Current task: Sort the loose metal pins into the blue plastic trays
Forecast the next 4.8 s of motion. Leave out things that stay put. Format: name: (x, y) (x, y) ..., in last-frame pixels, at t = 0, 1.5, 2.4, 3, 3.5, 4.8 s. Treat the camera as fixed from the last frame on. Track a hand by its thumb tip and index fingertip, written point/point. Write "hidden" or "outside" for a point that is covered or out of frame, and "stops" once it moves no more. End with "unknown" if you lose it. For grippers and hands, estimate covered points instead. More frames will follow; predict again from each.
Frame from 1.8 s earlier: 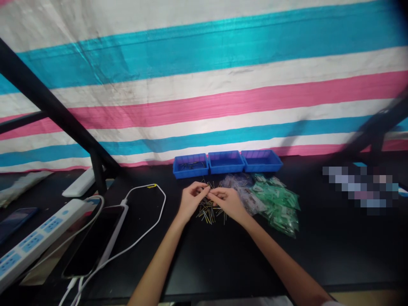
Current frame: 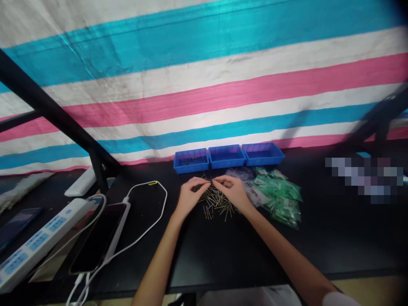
left hand: (208, 185)/(210, 184) (200, 196)/(200, 190) (210, 187)/(209, 180) (209, 185)/(208, 184) (194, 180)/(188, 168) (206, 192)/(206, 188)
right hand: (214, 183)/(213, 182) (208, 191)/(207, 170) (215, 186)/(214, 178) (213, 190)/(210, 189) (206, 174)/(205, 174) (209, 186)/(207, 186)

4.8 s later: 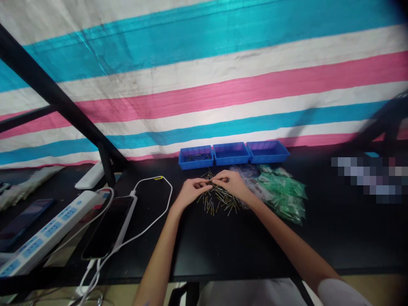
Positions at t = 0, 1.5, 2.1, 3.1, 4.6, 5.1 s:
left hand: (211, 187)/(211, 183) (198, 176)/(195, 172) (209, 180)/(210, 176) (196, 173)/(194, 169) (202, 173)/(203, 170) (203, 172)/(203, 169)
right hand: (214, 181)/(212, 181) (213, 186)/(214, 181) (212, 182)/(211, 180) (209, 163)/(205, 157) (204, 177)/(201, 175) (208, 168)/(205, 168)

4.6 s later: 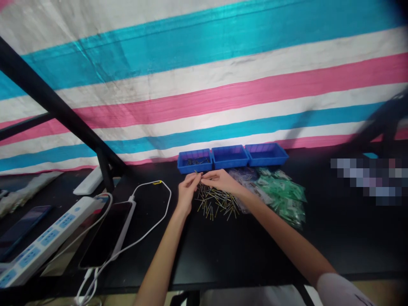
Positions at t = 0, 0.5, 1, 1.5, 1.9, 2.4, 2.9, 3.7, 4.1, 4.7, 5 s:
thin metal pin: hidden hidden hidden (204, 184) (205, 179) (201, 179) (203, 175) hidden hidden hidden hidden
thin metal pin: hidden hidden hidden hidden hidden hidden hidden hidden (205, 178) (204, 177) (200, 161)
left hand: (200, 177)/(202, 174) (201, 177)/(202, 174) (191, 178)/(191, 175) (200, 182)/(200, 177) (203, 181)/(204, 176) (199, 179)/(200, 176) (199, 177)/(199, 173) (197, 180)/(196, 176) (203, 181)/(204, 179) (201, 179)/(202, 178) (194, 177)/(194, 175)
right hand: (202, 182)/(199, 180) (206, 173)/(203, 173) (203, 179)/(202, 167) (208, 187)/(208, 185) (204, 181)/(205, 181) (202, 181)/(202, 181) (205, 176)/(206, 176) (208, 190)/(208, 184) (209, 181)/(208, 180) (208, 179)/(207, 179) (204, 163)/(201, 159)

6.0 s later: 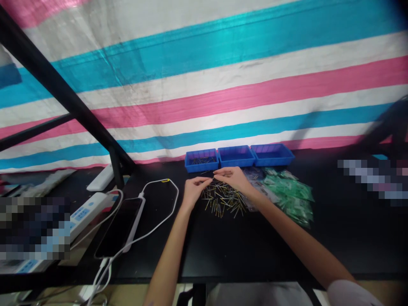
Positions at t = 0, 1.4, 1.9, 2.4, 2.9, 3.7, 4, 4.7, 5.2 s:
left hand: (211, 182)/(211, 180) (204, 178)/(203, 175) (207, 177)/(207, 176) (201, 177)/(197, 173) (211, 180)/(208, 175) (212, 177)/(205, 168) (226, 189)/(225, 178) (229, 193)/(227, 179) (228, 188)/(229, 186)
right hand: (215, 177)/(214, 174) (208, 176)/(205, 176) (211, 175)/(211, 177) (216, 171)/(213, 168) (219, 176)/(218, 177) (213, 160)/(210, 152) (234, 189)/(230, 178) (234, 196)/(231, 188) (231, 185)/(228, 182)

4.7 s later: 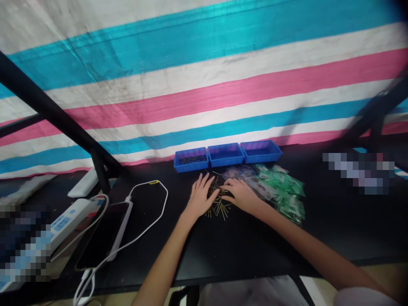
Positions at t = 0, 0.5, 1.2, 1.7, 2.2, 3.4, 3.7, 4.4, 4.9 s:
thin metal pin: hidden (217, 183) (215, 181) (211, 183) (203, 162) hidden hidden hidden hidden
left hand: (218, 192)/(217, 178) (217, 188)/(218, 186) (217, 186)/(218, 184) (209, 181)/(211, 180) (198, 179)/(198, 176) (212, 184)/(211, 181) (210, 180)/(209, 178) (192, 177)/(190, 172) (192, 176)/(192, 172)
right hand: (224, 196)/(221, 187) (220, 185)/(217, 181) (217, 182)/(215, 176) (212, 185)/(209, 183) (204, 164)/(203, 165) (215, 180)/(212, 174) (212, 183)/(208, 184) (205, 164)/(199, 158) (205, 178)/(201, 176)

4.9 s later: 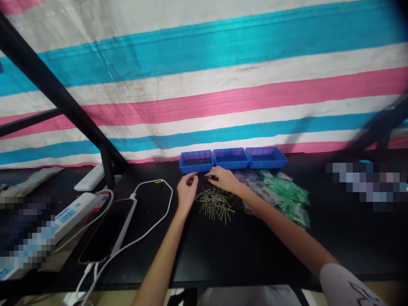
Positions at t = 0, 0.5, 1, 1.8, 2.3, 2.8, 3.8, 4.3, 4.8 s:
thin metal pin: hidden (207, 179) (208, 176) (206, 159) hidden hidden hidden hidden hidden
thin metal pin: hidden hidden hidden (220, 178) (219, 174) (215, 177) (211, 175) (205, 172) hidden
left hand: (197, 177)/(197, 173) (209, 182)/(209, 180) (205, 178)/(205, 175) (202, 179)/(195, 171) (209, 185)/(208, 178) (206, 182)/(207, 177) (209, 180)/(210, 179) (203, 177)/(203, 174) (193, 175)/(193, 171)
right hand: (210, 180)/(205, 178) (208, 177)/(206, 179) (211, 177)/(209, 179) (207, 160)/(204, 160) (224, 180)/(222, 179) (222, 179)/(219, 176) (214, 177)/(212, 176) (208, 168)/(206, 170) (215, 180)/(216, 178)

